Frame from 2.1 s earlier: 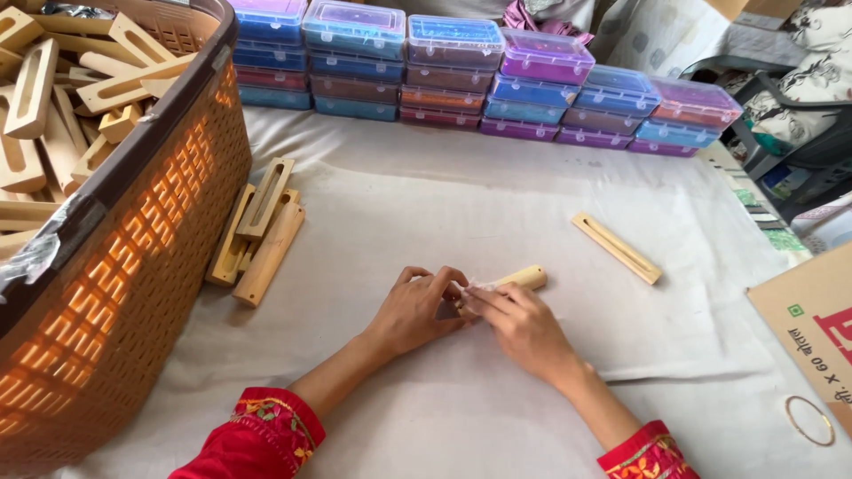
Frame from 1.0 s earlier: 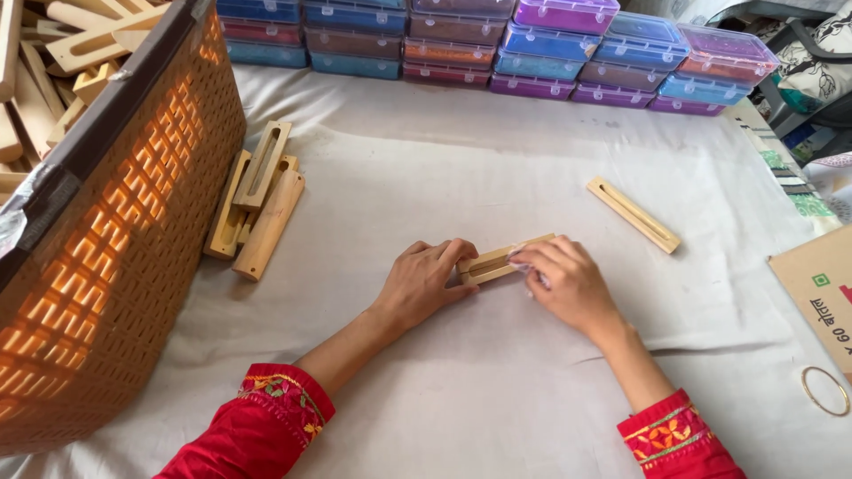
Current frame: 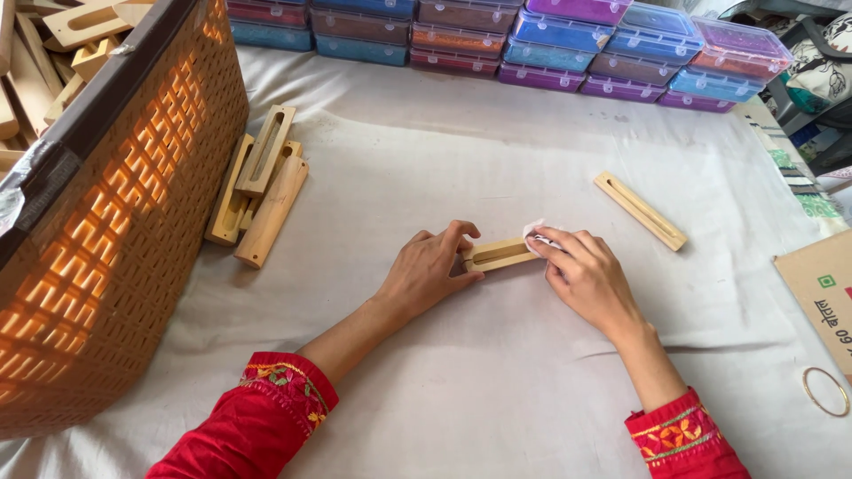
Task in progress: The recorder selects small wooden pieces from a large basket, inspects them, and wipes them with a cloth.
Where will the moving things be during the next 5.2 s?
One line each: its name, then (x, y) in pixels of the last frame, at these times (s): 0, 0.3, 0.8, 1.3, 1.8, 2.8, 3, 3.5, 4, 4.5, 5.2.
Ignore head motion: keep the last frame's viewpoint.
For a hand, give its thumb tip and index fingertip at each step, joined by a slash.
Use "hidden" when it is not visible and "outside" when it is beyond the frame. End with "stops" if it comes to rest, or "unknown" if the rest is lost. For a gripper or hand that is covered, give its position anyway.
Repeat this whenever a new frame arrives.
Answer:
pale pink cloth: (535, 236) (498, 249) (518, 244) (524, 235) (554, 255) (491, 249) (535, 242) (545, 234) (533, 235) (533, 252) (473, 257)
left hand: (481, 278)/(471, 236) (477, 279)/(471, 236) (474, 279)/(470, 236) (476, 273)/(461, 249) (467, 255)/(466, 242) (475, 275)/(471, 232) (478, 276)/(475, 234) (480, 276)/(481, 242) (475, 257)/(471, 246) (475, 276)/(478, 235) (475, 278)/(475, 237)
right hand: (552, 265)/(531, 240) (513, 276)/(492, 257) (526, 268)/(506, 251) (532, 274)/(505, 245) (537, 260)/(536, 239) (504, 277)/(483, 252) (543, 264)/(528, 243) (550, 255)/(538, 236) (538, 257)/(523, 240) (539, 254)/(532, 242) (505, 276)/(488, 263)

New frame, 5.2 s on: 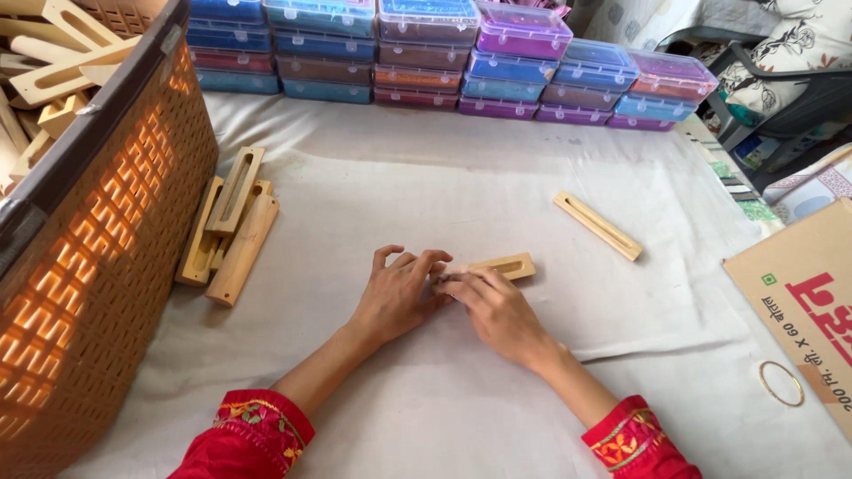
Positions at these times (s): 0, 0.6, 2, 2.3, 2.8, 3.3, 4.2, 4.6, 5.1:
pale pink cloth: (445, 279) (452, 286) (444, 278) (466, 273) (503, 250) (513, 242) (485, 251) (485, 257) (494, 260)
left hand: (448, 299)/(444, 259) (448, 296)/(443, 261) (450, 291)/(436, 264) (450, 297)/(436, 263) (446, 280)/(442, 263) (446, 293)/(439, 271) (447, 297)/(439, 269) (438, 273)/(434, 266) (445, 298)/(441, 262)
right hand: (477, 295)/(459, 284) (472, 294)/(451, 280) (477, 293)/(456, 283) (496, 280)/(477, 275) (528, 262)/(511, 247) (525, 273)/(503, 246) (499, 279)/(469, 263) (489, 285)/(468, 270) (498, 271)/(487, 263)

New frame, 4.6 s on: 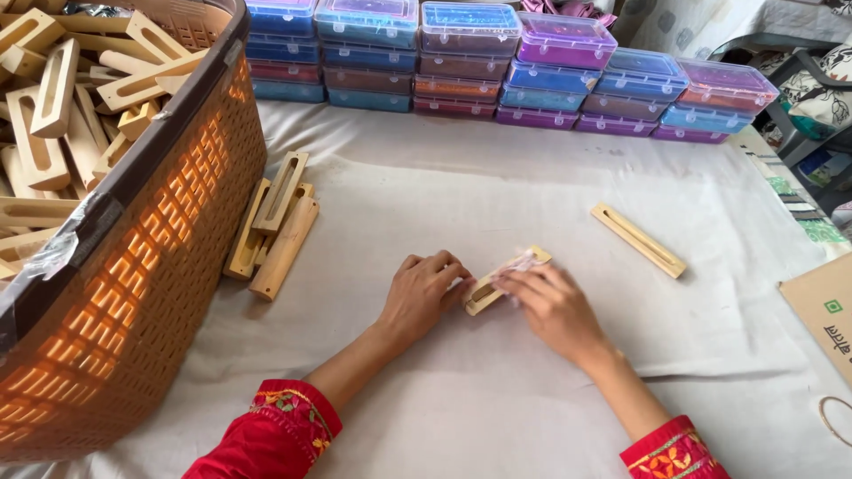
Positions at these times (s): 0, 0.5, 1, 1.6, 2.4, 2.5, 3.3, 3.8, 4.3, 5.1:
slotted wooden piece: (638, 241) (638, 241) (638, 241) (629, 240) (515, 263) (498, 275) (508, 275) (522, 280) (513, 279) (512, 275)
pale pink cloth: (516, 269) (523, 273) (728, 242) (755, 312) stops
left hand: (467, 282)/(463, 275) (472, 307)/(471, 271) (463, 287)/(464, 266) (464, 286)/(464, 257) (459, 291)/(446, 225) (453, 293)/(448, 227) outside (503, 256)/(504, 207) (470, 281)/(480, 245) (446, 274)/(472, 237)
right hand: (517, 297)/(497, 281) (527, 284)/(516, 275) (749, 251)/(757, 230) (650, 264)/(658, 248) (546, 281)/(542, 258) (528, 288)/(521, 264) (527, 296)/(523, 262) (533, 298)/(528, 265) (525, 296)/(522, 265) (538, 285)/(536, 258)

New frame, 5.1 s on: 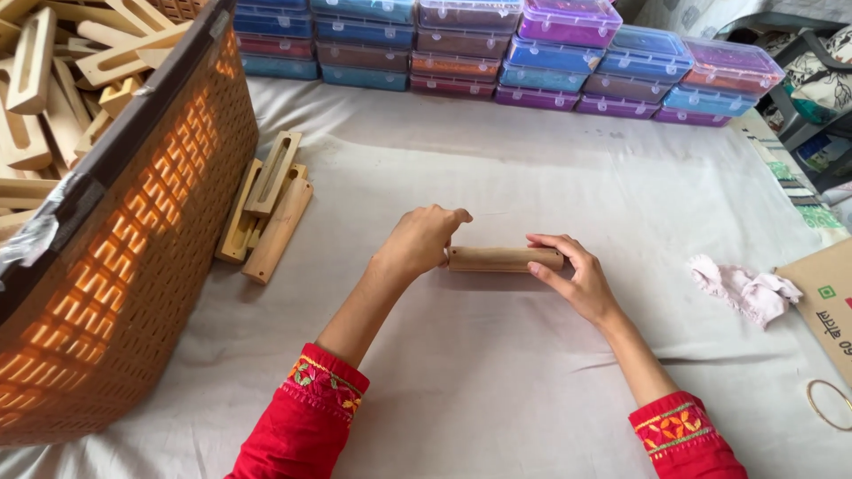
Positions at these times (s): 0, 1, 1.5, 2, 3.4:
left hand: (438, 255)/(464, 217) (473, 270)/(491, 218) (471, 279)/(484, 237) (485, 282)/(503, 227) unknown
right hand: (531, 266)/(529, 239) (524, 275)/(525, 244) (523, 277)/(524, 247) (520, 287)/(527, 241) (525, 281)/(542, 215)

